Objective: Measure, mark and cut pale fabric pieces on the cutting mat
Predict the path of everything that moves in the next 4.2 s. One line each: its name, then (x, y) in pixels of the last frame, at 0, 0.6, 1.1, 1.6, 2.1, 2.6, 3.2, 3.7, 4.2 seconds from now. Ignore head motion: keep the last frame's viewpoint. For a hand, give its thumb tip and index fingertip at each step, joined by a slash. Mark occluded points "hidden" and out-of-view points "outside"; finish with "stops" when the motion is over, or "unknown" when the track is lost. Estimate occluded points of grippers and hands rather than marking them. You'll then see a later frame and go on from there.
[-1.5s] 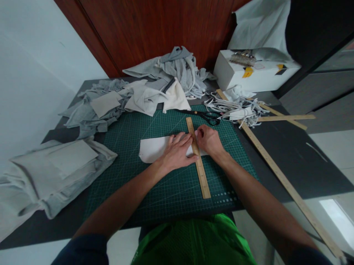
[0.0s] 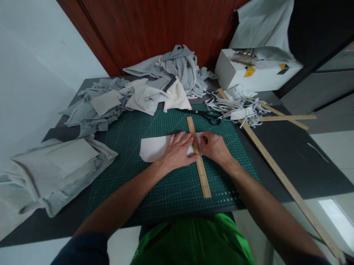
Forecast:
short wooden ruler: (199, 156) (199, 154) (199, 150) (212, 148) (214, 152) (216, 158) stops
black scissors: (202, 113) (202, 113) (202, 113) (202, 113) (202, 113) (202, 113) (198, 112) (188, 119) (186, 128)
left hand: (198, 156)/(195, 138) (198, 154)/(196, 137) (181, 154)/(184, 144) (182, 153)/(185, 146) (194, 147)/(197, 143) (194, 136)/(195, 133) (187, 128)/(190, 124) (181, 112)/(185, 119) unknown
right hand: (201, 140)/(200, 142) (221, 139)/(220, 140) (198, 155)/(199, 150) (214, 153)/(214, 145) (214, 148)/(214, 143) (207, 118)/(208, 113) (206, 120)/(204, 112) (197, 124)/(195, 117) (198, 140)/(194, 129)

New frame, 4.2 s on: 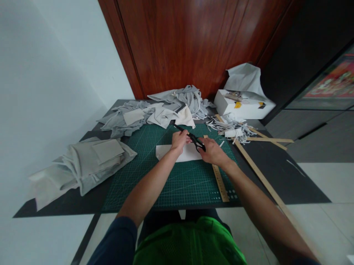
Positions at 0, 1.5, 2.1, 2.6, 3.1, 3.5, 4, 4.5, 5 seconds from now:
black scissors: (192, 138) (198, 148) (198, 147) (198, 147) (196, 150) (197, 154) (199, 163) (191, 159) (190, 159)
long pale fabric piece: (181, 153) (181, 153) (181, 153) (181, 153) (181, 153) (167, 145) stops
right hand: (200, 147)/(198, 139) (198, 152)/(201, 155) (201, 152)/(201, 154) (197, 153)/(200, 153) (195, 156)/(199, 156) (199, 160)/(200, 161) (201, 167)/(202, 172) (191, 163)/(192, 164) (190, 165)/(190, 164)

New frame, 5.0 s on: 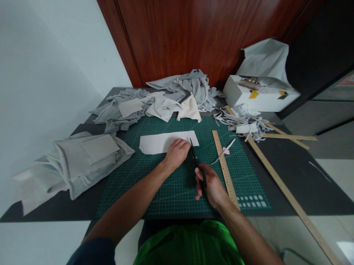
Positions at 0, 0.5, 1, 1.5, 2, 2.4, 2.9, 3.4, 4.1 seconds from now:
black scissors: (197, 162) (197, 162) (197, 162) (197, 160) (196, 158) (195, 156) (195, 154) (194, 154) (193, 151)
right hand: (195, 168)/(195, 165) (195, 169)/(195, 166) (196, 169)/(196, 166) (194, 167)/(195, 164) (194, 165)/(194, 162) (194, 163)/(194, 161) (193, 161)/(193, 159) (192, 162)/(192, 158) (190, 156)/(191, 155)

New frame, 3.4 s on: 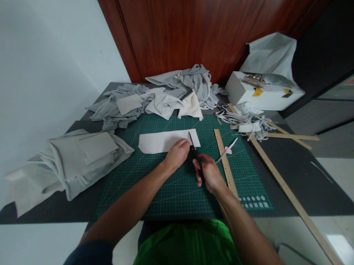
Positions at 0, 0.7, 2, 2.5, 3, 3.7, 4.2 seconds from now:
black scissors: (196, 154) (195, 150) (203, 149) (207, 150) (206, 151) (199, 152) (188, 166)
left hand: (188, 145)/(190, 149) (188, 146)/(190, 150) (188, 151)/(189, 154) (175, 147)/(177, 138) (164, 148)/(175, 140) (172, 140)/(173, 145) (188, 149)/(184, 153)
right hand: (194, 162)/(194, 158) (192, 156)/(192, 154) (198, 154)/(201, 150) (200, 154)/(206, 155) (204, 154)/(208, 156) (193, 160)/(197, 163) (185, 186)/(187, 166)

